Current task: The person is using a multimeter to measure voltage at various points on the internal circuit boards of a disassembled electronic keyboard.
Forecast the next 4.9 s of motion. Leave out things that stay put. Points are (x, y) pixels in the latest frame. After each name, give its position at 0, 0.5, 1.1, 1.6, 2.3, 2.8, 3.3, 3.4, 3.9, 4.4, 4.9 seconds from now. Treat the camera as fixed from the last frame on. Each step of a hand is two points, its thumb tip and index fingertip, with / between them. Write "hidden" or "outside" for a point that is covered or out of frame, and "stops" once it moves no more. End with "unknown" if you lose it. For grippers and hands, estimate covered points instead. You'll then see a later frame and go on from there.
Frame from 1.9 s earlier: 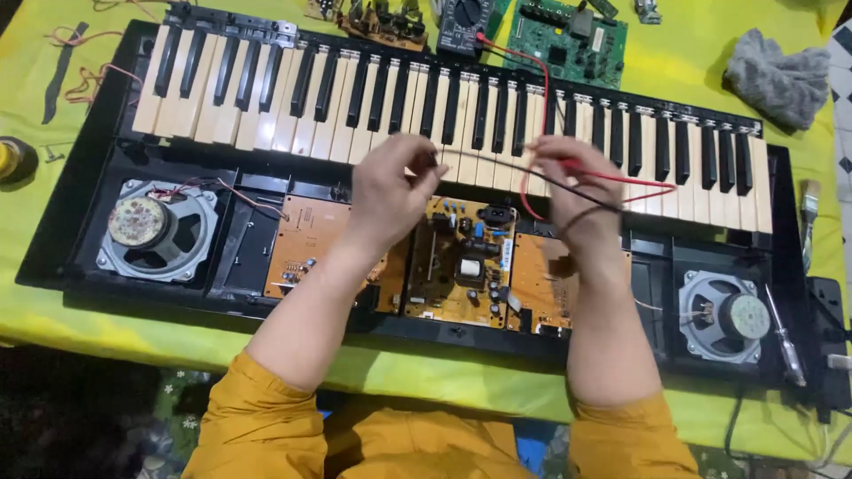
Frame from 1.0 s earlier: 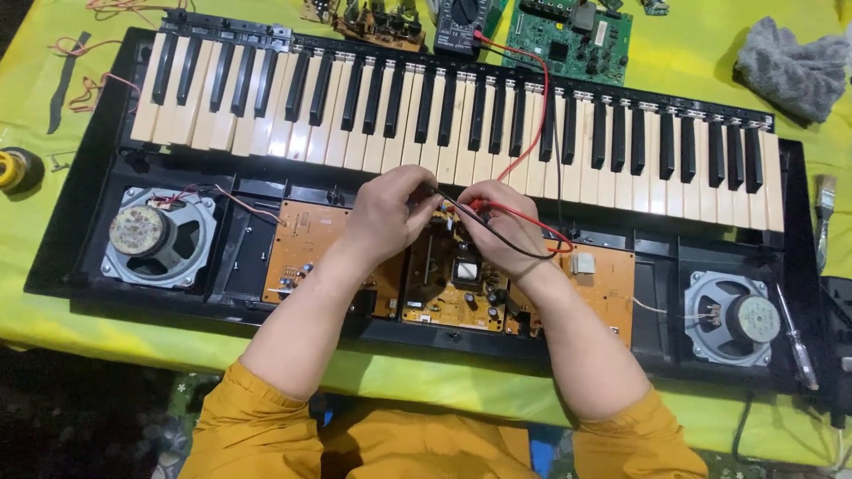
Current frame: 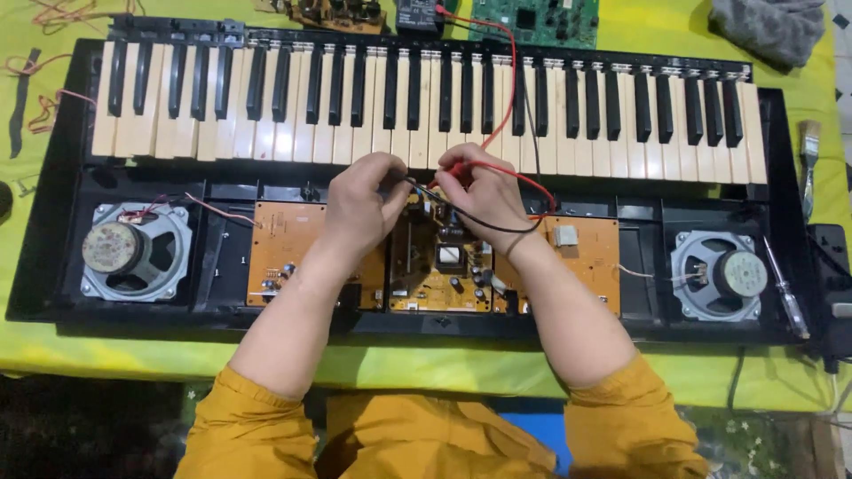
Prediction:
black multimeter probe with lead: (403, 180) (404, 179) (403, 173) (404, 173) (412, 184) (415, 186) (420, 194) (424, 197) (427, 197) (413, 189) (412, 192)
red multimeter probe with lead: (457, 170) (460, 169) (468, 167) (465, 170) (465, 176) (467, 177) (465, 182) (460, 187) (452, 189) (475, 170) (470, 172)
left hand: (407, 181)/(407, 173) (409, 180)/(412, 171) (406, 175)/(405, 165) (411, 180)/(410, 165) (414, 186)/(415, 176) (415, 186)/(417, 174) (418, 193)/(420, 183) (421, 197)/(424, 188) (427, 198)/(425, 193) (425, 187)/(423, 180) (425, 188)/(424, 178)
right hand: (436, 175)/(439, 165) (438, 175)/(439, 166) (451, 166)/(451, 162) (449, 170)/(447, 166) (446, 177)/(443, 173) (448, 175)/(444, 171) (443, 181)/(440, 175) (436, 184)/(435, 181) (434, 189)/(430, 185) (459, 165)/(460, 160) (453, 169)/(454, 163)

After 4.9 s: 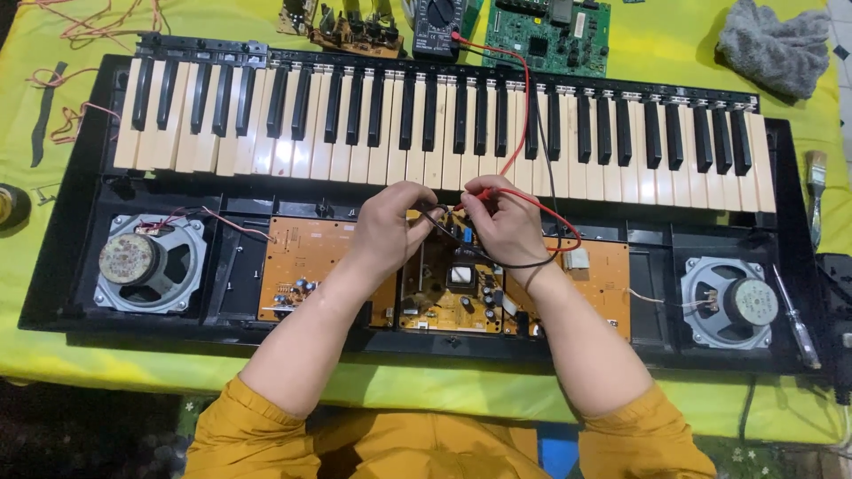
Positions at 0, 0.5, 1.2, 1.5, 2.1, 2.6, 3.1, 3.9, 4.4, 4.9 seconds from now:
black multimeter probe with lead: (425, 214) (432, 213) (425, 200) (412, 192) (417, 195) (416, 202) (423, 222) (427, 214) (434, 217) (434, 218)
red multimeter probe with lead: (482, 196) (480, 198) (489, 201) (479, 206) (471, 204) (471, 210) (453, 229) (464, 215) stops
left hand: (437, 211)/(437, 201) (432, 212)/(436, 201) (429, 205)/(422, 199) (416, 193)/(410, 191) (424, 200)/(417, 194) (422, 205)/(420, 198) (426, 225)/(425, 220) (432, 223)/(431, 216) (440, 226)/(438, 215) (441, 227)/(438, 214)
right hand: (465, 193)/(466, 187) (464, 194)/(463, 189) (464, 197)/(460, 194) (454, 203)/(451, 199) (450, 201)/(446, 197) (448, 207)/(443, 205) (435, 226)/(428, 225) (443, 218)/(438, 208) stops

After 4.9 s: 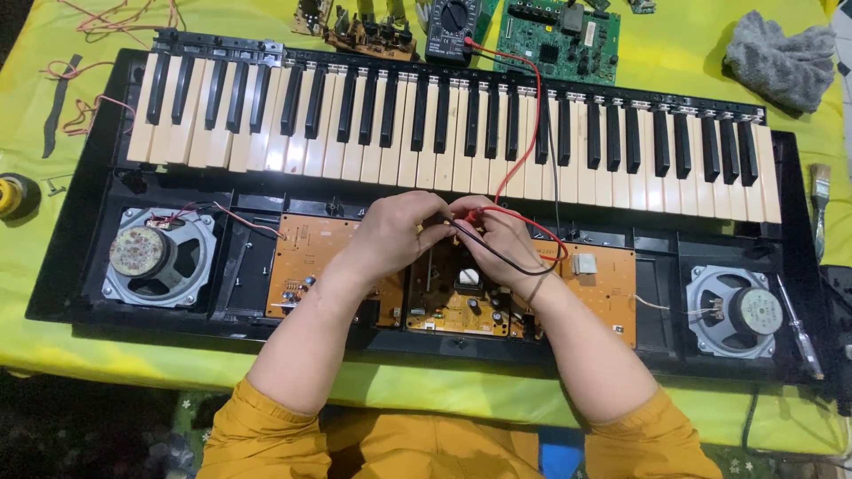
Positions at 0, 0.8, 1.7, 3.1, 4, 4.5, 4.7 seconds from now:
black multimeter probe with lead: (446, 220) (451, 247) (449, 249) (454, 244) (454, 242) (445, 227) (446, 226)
red multimeter probe with lead: (471, 216) (471, 233) (474, 231) (481, 224) (487, 222) (532, 197) (524, 199)
left hand: (452, 229)/(450, 216) (457, 252)/(442, 245) (456, 255)/(439, 247) (458, 253)/(442, 245) (461, 251)/(451, 243) (458, 232)/(463, 222) (455, 230)/(464, 219)
right hand: (456, 216)/(448, 209) (453, 234)/(444, 225) (453, 233)/(446, 224) (459, 228)/(451, 218) (466, 225)/(458, 217) (516, 192)/(507, 192) (509, 196)/(500, 195)

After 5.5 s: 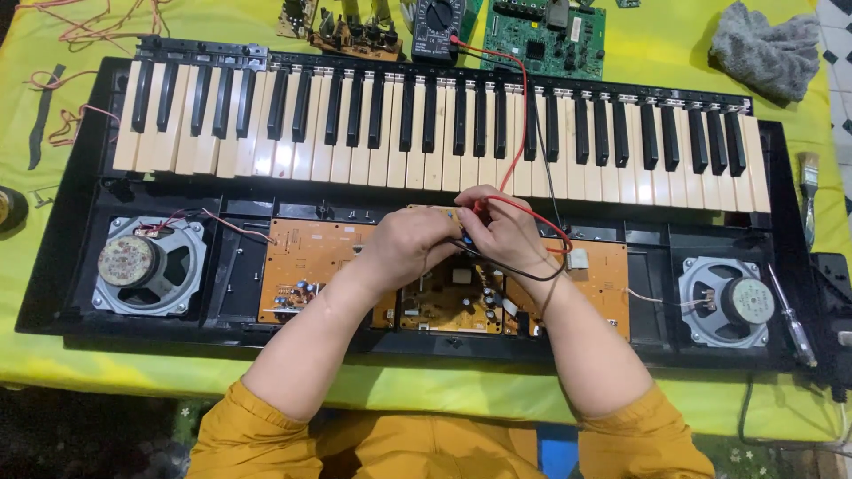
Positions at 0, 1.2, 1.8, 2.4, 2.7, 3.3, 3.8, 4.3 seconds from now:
black multimeter probe with lead: (455, 242) (475, 234) (487, 229) (491, 205) (483, 199) (496, 191) stops
red multimeter probe with lead: (479, 206) (485, 198) (494, 189) (501, 203) (498, 197) (512, 191) stops
left hand: (462, 243)/(463, 238) (477, 239)/(486, 220) (495, 238)/(492, 220) (529, 247)/(527, 243) (617, 303)/(606, 301) (624, 309)/(616, 309) (611, 300)/(603, 298) (615, 302)/(609, 306)
right hand: (456, 208)/(456, 199) (465, 203)/(461, 196) (478, 199)/(472, 192) (466, 219)/(458, 207) (467, 211)/(465, 202) (480, 199)/(477, 195) (481, 196)/(481, 191) (480, 195)/(480, 186)

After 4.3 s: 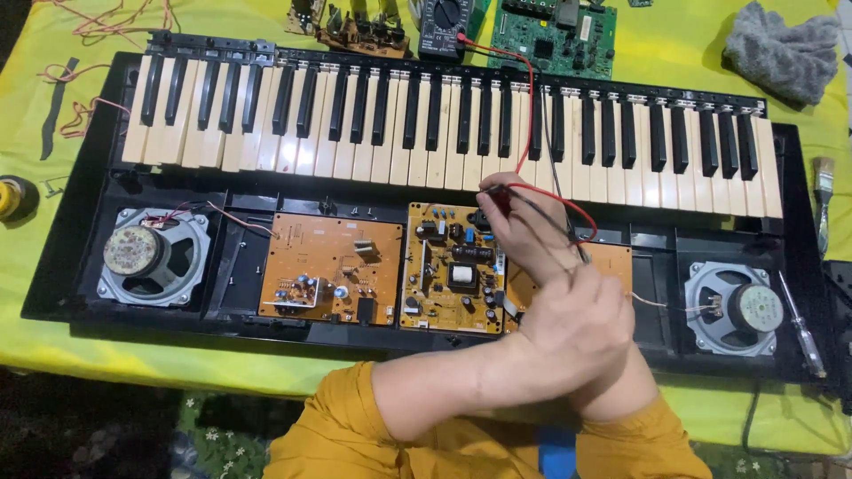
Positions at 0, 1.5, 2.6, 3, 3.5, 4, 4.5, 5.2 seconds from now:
black multimeter probe with lead: (497, 188) (495, 193) (457, 183) stops
red multimeter probe with lead: (513, 188) (508, 201) (501, 196) (491, 210) stops
left hand: (615, 305)/(608, 309) (482, 213)/(507, 170) (472, 207)/(467, 196) (471, 209)/(463, 198) (471, 207)/(467, 197) (472, 191)/(466, 201) stops
right hand: (481, 194)/(482, 185) (486, 199)/(494, 215) (484, 204)/(486, 200) (474, 216)/(475, 217) stops

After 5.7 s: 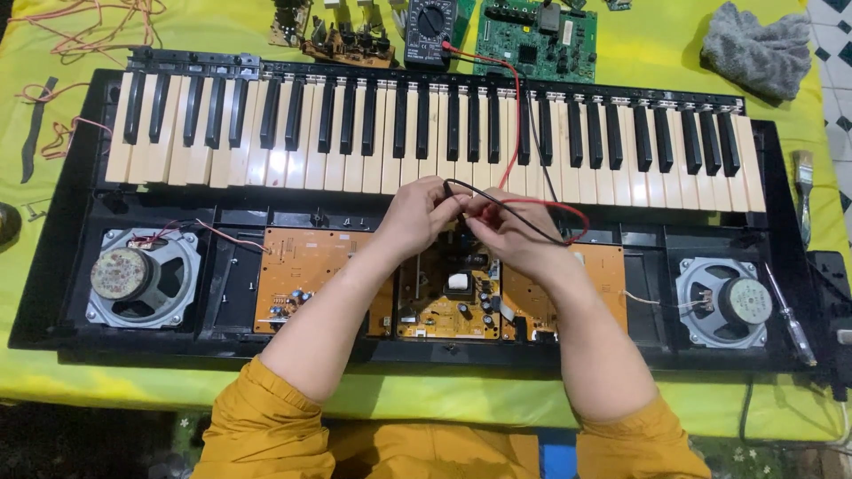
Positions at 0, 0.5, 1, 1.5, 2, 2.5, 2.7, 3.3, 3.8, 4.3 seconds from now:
black multimeter probe with lead: (449, 190) (479, 203) (480, 217) (482, 216) (492, 228) (498, 226) (497, 225) (500, 234) (496, 228) (494, 229)
red multimeter probe with lead: (489, 210) (531, 196) (525, 205) (526, 206) (524, 235) (537, 252) (536, 257) (534, 262) (551, 249) (540, 254)
left hand: (461, 200)/(464, 198) (487, 215)/(487, 203) (490, 223)/(491, 210) (491, 223)/(495, 206) (493, 227)/(503, 218) (499, 230)/(510, 216) (500, 233)/(508, 217) (501, 239)/(507, 228) (498, 231)/(506, 218) (496, 233)/(505, 222)
right hand: (475, 220)/(468, 218) (507, 209)/(511, 203) (501, 223)/(503, 214) (499, 223)/(502, 215) (504, 244)/(502, 239) (517, 251)/(513, 254) (513, 252)/(510, 252) (510, 253)/(505, 255) (523, 242)/(524, 243) (516, 244)/(511, 245)

